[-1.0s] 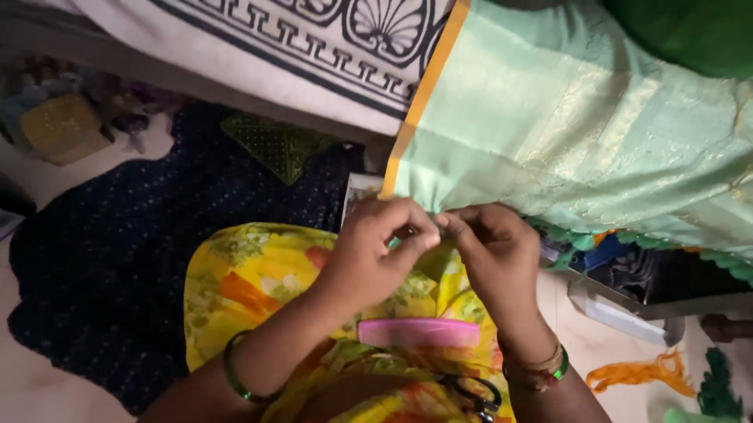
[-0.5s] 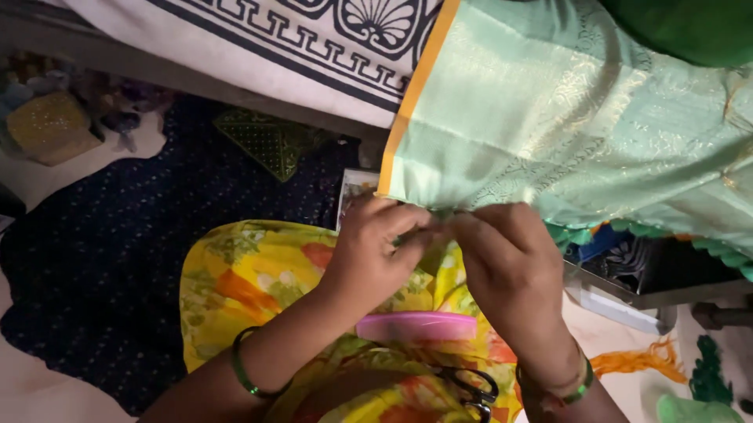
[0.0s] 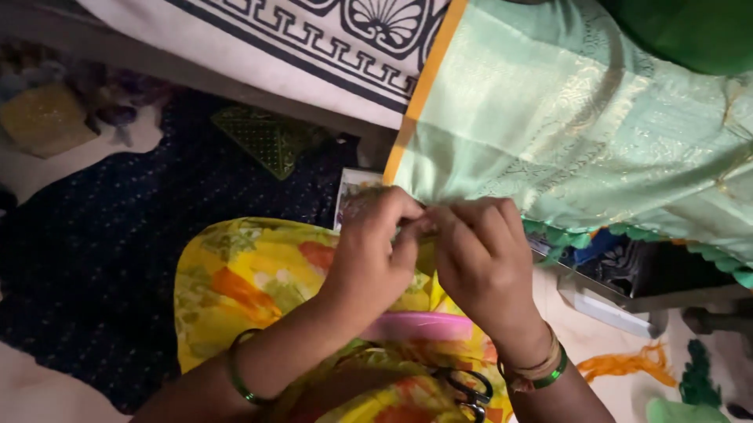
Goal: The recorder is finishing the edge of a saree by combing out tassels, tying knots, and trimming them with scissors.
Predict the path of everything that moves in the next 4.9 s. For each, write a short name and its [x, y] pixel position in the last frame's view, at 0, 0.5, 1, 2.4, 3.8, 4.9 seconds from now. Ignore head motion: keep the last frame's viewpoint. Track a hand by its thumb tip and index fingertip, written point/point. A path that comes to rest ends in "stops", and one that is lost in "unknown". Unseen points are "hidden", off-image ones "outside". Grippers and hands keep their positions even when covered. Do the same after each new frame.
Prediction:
green tassel with tying thread: [442, 219] [442, 221] [437, 217] [449, 211] [459, 228] [419, 212]
left hand: [424, 225]/[414, 221] [435, 237]/[430, 233] [443, 250]/[439, 234] [429, 204]/[426, 210] [457, 241]/[451, 233] [406, 234]/[400, 229]
right hand: [445, 232]/[436, 211] [458, 221]/[467, 224] [446, 236]/[447, 231] [462, 237]/[461, 224] [478, 231]/[477, 226] [452, 350]/[446, 339]

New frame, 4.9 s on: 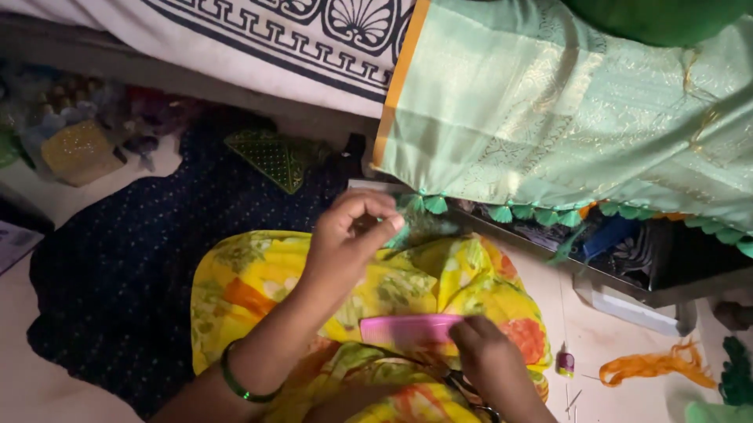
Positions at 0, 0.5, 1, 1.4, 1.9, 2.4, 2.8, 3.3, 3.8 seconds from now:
large black-handled scissors: [461, 387] [478, 402] [484, 364] [496, 293] [526, 298] [554, 291] [539, 270] [527, 267] [520, 271]
green tassel with tying thread: [412, 203] [420, 183] [427, 182] [434, 183] [435, 181] [433, 190] [426, 191] [427, 197] [427, 205]
left hand: [400, 224]/[395, 221] [411, 189]/[404, 192] [411, 183]/[406, 184] [410, 192]/[402, 196] [432, 182]/[435, 173] [431, 181]/[438, 184] [412, 218]/[417, 222] [412, 222]/[411, 229] [404, 234]/[403, 236]
right hand: [460, 345]/[453, 334] outside unknown

